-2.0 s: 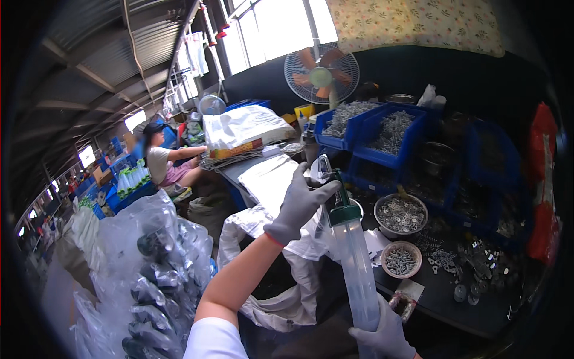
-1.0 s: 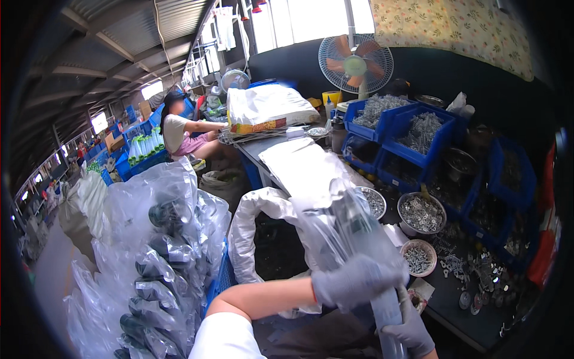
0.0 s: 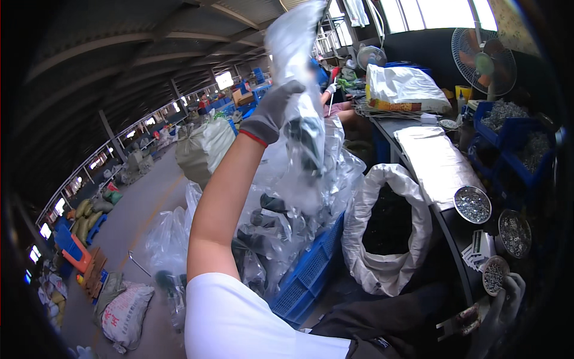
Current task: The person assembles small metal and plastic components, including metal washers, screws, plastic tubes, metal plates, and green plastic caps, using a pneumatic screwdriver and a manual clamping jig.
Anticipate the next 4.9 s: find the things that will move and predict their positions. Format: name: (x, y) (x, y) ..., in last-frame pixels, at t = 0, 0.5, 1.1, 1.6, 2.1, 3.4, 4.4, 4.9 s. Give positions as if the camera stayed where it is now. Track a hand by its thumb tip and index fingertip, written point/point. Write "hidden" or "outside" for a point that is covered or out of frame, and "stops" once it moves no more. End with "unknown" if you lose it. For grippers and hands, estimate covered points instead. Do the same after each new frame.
clear plastic tube with green handle: (301, 112) (285, 181) hidden hidden hidden hidden hidden hidden
clear plastic bag: (299, 94) (285, 185) hidden hidden hidden hidden hidden hidden
green plastic trigger handle: hidden hidden hidden (378, 248) (448, 274) (515, 303) hidden hidden
left hand: (302, 87)/(314, 84) (270, 164)/(263, 167) (403, 203)/(402, 198) (380, 252)/(380, 239) (449, 265)/(458, 241) (507, 315)/(516, 302) unknown
right hand: (503, 294)/(505, 282) (473, 299)/(474, 290) (496, 340)/(501, 333) (492, 348)/(492, 345) (437, 299)/(447, 292) (508, 324)/(508, 326) unknown

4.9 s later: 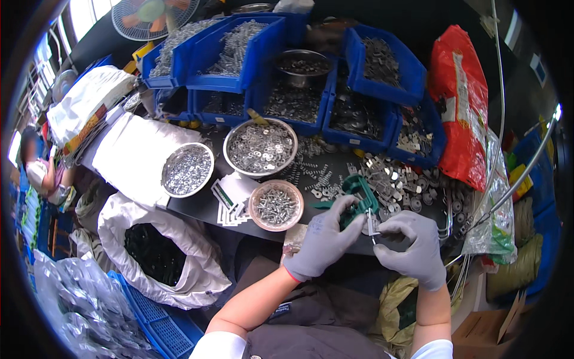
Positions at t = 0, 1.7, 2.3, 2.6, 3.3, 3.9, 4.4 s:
green plastic trigger handle: (358, 202) (303, 197) (363, 241) (373, 230) (370, 241) (362, 236) (353, 234)
bent metal plate: (371, 224) (295, 203) (351, 260) (363, 250) (359, 259) (352, 255) (344, 253)
long hooked metal rod: hidden hidden hidden hidden (456, 274) (494, 278) (506, 320)
left hand: (359, 218)/(354, 201) (297, 218)/(305, 198) (355, 269)/(353, 227) (369, 262)/(366, 227) (360, 272)/(364, 235) (353, 268)/(356, 230) (348, 268)/(347, 226)
right hand: (375, 247)/(379, 231) (316, 197)/(321, 198) (387, 254)/(391, 247) (421, 273)/(418, 274) (462, 274)/(462, 272) (488, 284)/(486, 287) unknown

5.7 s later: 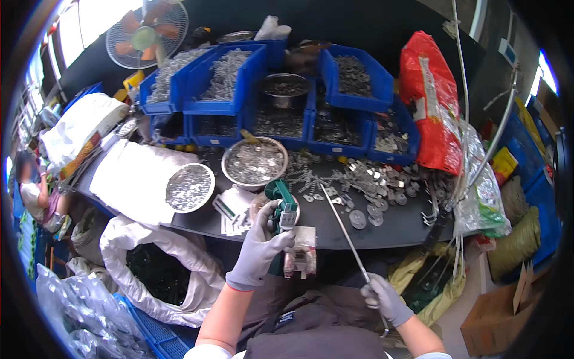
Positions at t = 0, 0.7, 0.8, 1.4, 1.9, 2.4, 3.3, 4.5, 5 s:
green plastic trigger handle: (284, 204) (264, 182) (254, 185) (251, 175) (258, 177) (279, 257) (297, 269) (292, 283) (298, 278)
bent metal plate: (288, 220) (268, 189) (258, 189) hidden hidden hidden hidden hidden hidden
long hooked metal rod: (354, 251) (342, 220) (330, 228) (326, 226) (323, 223) (332, 253) hidden hidden hidden
round metal disc with holes: (357, 219) (357, 219) (357, 219) (357, 219) (357, 219) (357, 219) (357, 219) (357, 219) (336, 228)
left hand: (293, 233)/(281, 202) (271, 201)/(266, 181) (261, 201)/(257, 182) (259, 204)/(248, 176) (271, 204)/(253, 175) (287, 285)/(287, 253) (274, 239)/(277, 232) (306, 281)/(298, 240) (308, 278)/(302, 247)
right hand: (371, 285)/(363, 280) (369, 253)/(356, 233) (367, 254)/(347, 241) (350, 250)/(337, 234) (348, 249)/(333, 230) (331, 263)/(328, 256) (411, 295)/(415, 292) (313, 251)/(313, 245) (335, 254)/(340, 225)

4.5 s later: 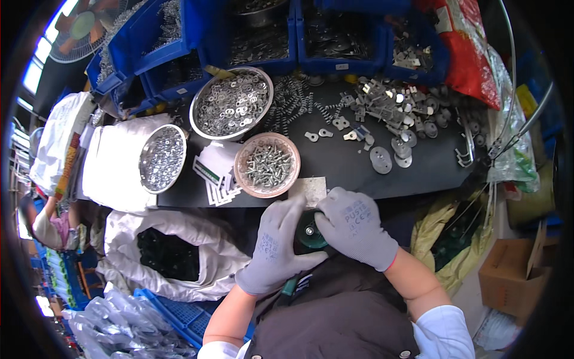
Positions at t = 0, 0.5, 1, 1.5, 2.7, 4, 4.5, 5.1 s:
green plastic trigger handle: (303, 256) (307, 247) (305, 250) (306, 243) stops
round metal disc with holes: (380, 161) (354, 172) (312, 234) stops
black pneumatic screwdriver: (478, 177) (478, 177) (478, 177) (478, 177) (445, 256) (435, 223) (416, 222) (371, 216)
small screw with washer: hidden hidden hidden hidden (316, 248) (321, 225) (303, 218) (269, 220)
left hand: (320, 252)/(303, 202) (322, 248)/(310, 209) (322, 251)/(312, 210) (290, 220)/(279, 194) (300, 252)/(307, 238) (319, 273)/(322, 237) (321, 274)/(324, 239) (326, 274)/(327, 241)
right hand: (326, 214)/(325, 204) (355, 206)/(358, 170) (324, 251)/(319, 241) (484, 176)/(501, 169) (459, 289)/(475, 188) (439, 223)/(436, 167) (385, 228)/(399, 168) (290, 230)/(326, 165)

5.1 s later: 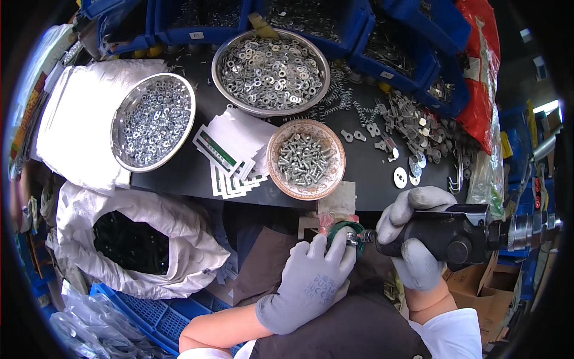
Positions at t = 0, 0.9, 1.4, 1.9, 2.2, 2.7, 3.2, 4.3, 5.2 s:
green plastic trigger handle: (341, 246) (341, 246) (341, 246) (341, 246) (341, 246) hidden hidden (304, 239) (300, 239)
round green plastic cap: (346, 236) (346, 236) (346, 236) (346, 236) (346, 236) hidden hidden (313, 221) (308, 220)
round metal disc with holes: (346, 237) (346, 237) (346, 237) (346, 237) (346, 237) hidden hidden (313, 220) (307, 220)
black pneumatic screwdriver: (439, 237) (441, 248) (439, 244) (413, 243) (402, 199) (396, 200) (418, 201) (401, 220) (396, 217)
small screw with washer: (352, 239) (371, 248) (373, 255) (380, 252) hidden hidden hidden hidden hidden
left hand: (341, 281)/(348, 249) (334, 281)/(345, 249) (330, 279)/(345, 247) (325, 280)/(340, 249) (380, 267)/(380, 244) (428, 262)/(400, 275) (425, 266)/(405, 271) (309, 272)/(303, 279) (310, 275)/(304, 283)
right hand: (410, 256)/(421, 186) (412, 271)/(419, 210) (417, 261)/(428, 208) (388, 248)/(412, 220) (384, 215)/(405, 177) (380, 208)/(385, 180) (422, 202)/(393, 174) (381, 247)/(392, 206) (384, 241)/(399, 215)

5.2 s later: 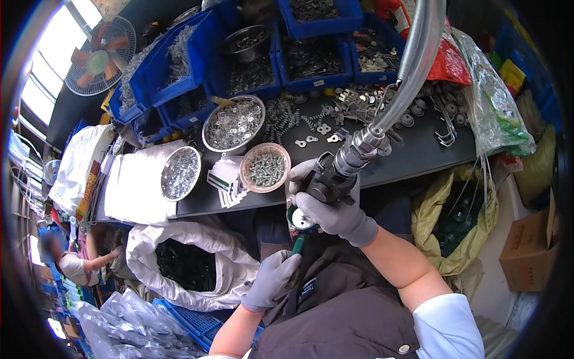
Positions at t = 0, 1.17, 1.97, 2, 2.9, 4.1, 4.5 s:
green plastic trigger handle: (301, 235) (316, 234) (314, 234) (314, 234) (314, 235) (307, 228) (307, 228)
round green plastic cap: (303, 218) (327, 219) (327, 219) (327, 218) (327, 220) (311, 219) (311, 219)
round metal disc with holes: (302, 218) (327, 221) (326, 219) (326, 219) (327, 220) (312, 219) (312, 219)
black pneumatic screwdriver: (329, 182) (324, 194) (313, 191) (313, 189) (318, 193) (353, 190) (331, 185)
small screw with washer: hidden (273, 214) (269, 216) (269, 216) (270, 212) (287, 203) (278, 200)
left hand: (299, 256)/(299, 265) (311, 262)/(324, 262) (312, 261)/(326, 261) (312, 261)/(325, 261) (313, 264)/(326, 262) (320, 261)/(316, 226) (321, 260)/(317, 226)
right hand: (299, 198)/(296, 174) (312, 211)/(312, 172) (299, 206)/(300, 165) (300, 206)/(301, 164) (304, 208)/(309, 180) (347, 200)/(356, 156) (316, 200)/(334, 161)

